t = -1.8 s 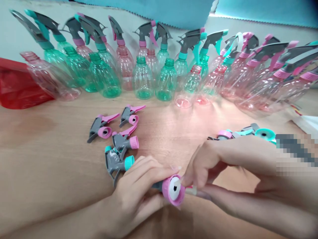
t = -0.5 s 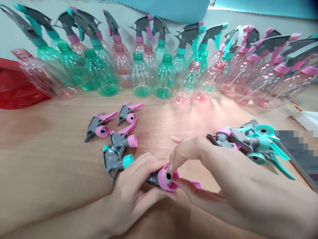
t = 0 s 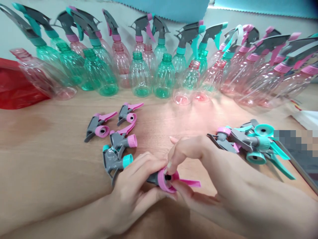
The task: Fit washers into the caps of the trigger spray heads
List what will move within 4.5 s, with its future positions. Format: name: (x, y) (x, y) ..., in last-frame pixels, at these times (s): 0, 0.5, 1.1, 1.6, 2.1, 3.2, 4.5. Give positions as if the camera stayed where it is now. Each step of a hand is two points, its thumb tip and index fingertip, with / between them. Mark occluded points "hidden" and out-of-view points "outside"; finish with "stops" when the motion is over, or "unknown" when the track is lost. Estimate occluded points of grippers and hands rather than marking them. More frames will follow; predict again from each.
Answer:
pink and grey trigger spray head: (164, 180) (165, 182) (182, 190) (226, 106) (244, 125) (216, 125) (227, 125)
pink and grey trigger spray head: (121, 139) (121, 139) (121, 139) (121, 139) (121, 139) (121, 145) (173, 166)
left hand: (170, 191)/(172, 172) (174, 195)/(173, 181) (178, 184)/(178, 182) (224, 107)/(225, 106) (229, 137)/(234, 128) (137, 144)/(136, 129) (170, 164)/(178, 157)

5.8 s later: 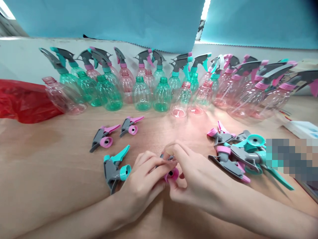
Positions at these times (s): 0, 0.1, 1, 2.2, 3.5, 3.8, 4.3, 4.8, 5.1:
pink and grey trigger spray head: (169, 171) (169, 170) (166, 169) (165, 165) (165, 161) (169, 164) (167, 168) stops
white round washer: hidden hidden hidden hidden (185, 160) (183, 158) (169, 170) stops
left hand: (166, 176)/(176, 169) (167, 175)/(176, 167) (170, 175)/(174, 168) (168, 169)/(170, 166) (164, 168)/(170, 157) (165, 172)/(173, 160) (170, 176)/(172, 166) (174, 179)/(174, 164) (175, 181)/(174, 168)
right hand: (179, 177)/(167, 165) (180, 179)/(165, 165) (175, 181)/(162, 163) (175, 172)/(161, 161) (187, 160)/(183, 164) (185, 156)/(189, 161) (170, 170)/(175, 173) (178, 153)/(179, 158) (177, 168)/(175, 173)

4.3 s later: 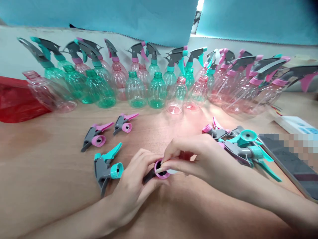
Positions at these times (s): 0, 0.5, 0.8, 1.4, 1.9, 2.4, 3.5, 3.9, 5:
pink and grey trigger spray head: (158, 169) (158, 168) (158, 170) (158, 171) (156, 172) (156, 169) (233, 144) hidden hidden
teal and grey trigger spray head: (106, 169) (106, 169) (106, 169) (106, 169) (106, 169) (106, 169) (106, 169) (115, 170) (149, 159)
left hand: (164, 174)/(166, 165) (168, 178)/(167, 162) (169, 180)/(167, 166) (167, 181)/(169, 166) (166, 181)/(169, 166) (166, 176)/(168, 156) (233, 146)/(241, 135) (137, 162)/(141, 151) (159, 162)/(157, 152)
right hand: (163, 169)/(169, 172) (171, 151)/(173, 157) (171, 167)/(169, 171) (170, 175)/(169, 173) (166, 176)/(169, 177) (166, 170)/(166, 170) (240, 119)/(229, 119) (195, 147)/(191, 139) (167, 156)/(168, 157)

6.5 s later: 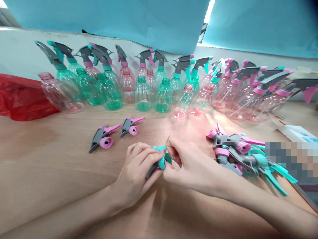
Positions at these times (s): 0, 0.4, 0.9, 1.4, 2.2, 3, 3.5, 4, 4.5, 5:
teal and grey trigger spray head: (160, 161) (164, 161) (162, 161) (157, 158) (160, 162) (160, 161) (161, 163) (162, 164) (164, 167) (162, 163)
white round washer: hidden hidden (171, 159) (175, 154) (164, 162) stops
left hand: (160, 165)/(165, 159) (162, 167)/(167, 162) (162, 166)/(167, 159) (161, 161)/(163, 151) (162, 167)/(166, 155) (163, 170)/(166, 157) (164, 172)/(168, 163) (166, 172)/(169, 160) (167, 173)/(171, 170) (166, 171)/(169, 158)
right hand: (169, 169)/(177, 161) (172, 169)/(172, 163) (176, 165)/(171, 157) (180, 155)/(173, 155) (174, 157)/(169, 158) (175, 166)/(159, 130) (177, 170)/(158, 131) (177, 168)/(161, 136) (170, 169)/(165, 164) (172, 164)/(166, 150)

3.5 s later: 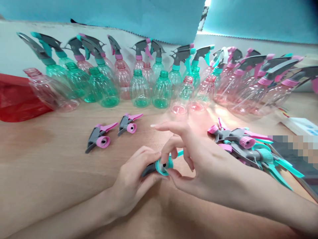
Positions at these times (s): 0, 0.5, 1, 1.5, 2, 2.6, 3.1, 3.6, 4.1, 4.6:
teal and grey trigger spray head: (159, 165) (160, 165) (162, 169) (159, 164) (162, 162) (228, 139) (230, 133) stops
pink and grey trigger spray head: (128, 123) (128, 123) (128, 123) (128, 123) (128, 123) (128, 123) (129, 124) (154, 140) (182, 166) (192, 195)
white round washer: hidden hidden hidden hidden hidden hidden hidden (158, 142) (188, 172) hidden
left hand: (164, 172)/(167, 163) (165, 172)/(169, 159) (166, 174)/(171, 169) (166, 172)/(169, 158) (167, 166)/(169, 159) (245, 148)/(242, 134) (141, 130)/(141, 116) (158, 148)/(158, 138) (193, 181)/(189, 163) (197, 202)/(201, 214)
right hand: (177, 170)/(155, 129) (177, 168)/(158, 134) (169, 169)/(164, 165) (172, 163)/(165, 149) (190, 164)/(173, 164) (278, 126)/(269, 111) (228, 154)/(211, 129) (200, 152)/(197, 146) (202, 173)/(212, 180) (210, 188)/(215, 202)

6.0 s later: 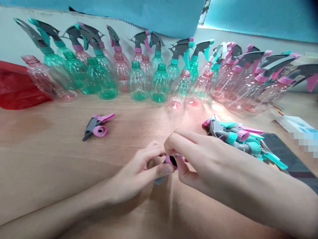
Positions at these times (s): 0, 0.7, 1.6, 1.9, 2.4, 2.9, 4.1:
pink and grey trigger spray head: (169, 163) (171, 162) (173, 164) (174, 167) (172, 169) (173, 170) (180, 168)
white round washer: (177, 160) (181, 154) (175, 166) (176, 168) (175, 170) (175, 172) hidden
left hand: (173, 165)/(177, 168) (175, 176)/(179, 159) (175, 175)/(181, 158) (173, 178)/(178, 165) (177, 181)/(176, 172) (178, 183)/(177, 174) (181, 175)/(181, 169)
right hand: (192, 170)/(185, 181) (185, 153)/(188, 150) (182, 157)/(183, 153) (182, 164)/(179, 164) (186, 165)/(182, 171) (188, 164)/(181, 178) (184, 161)/(182, 168)

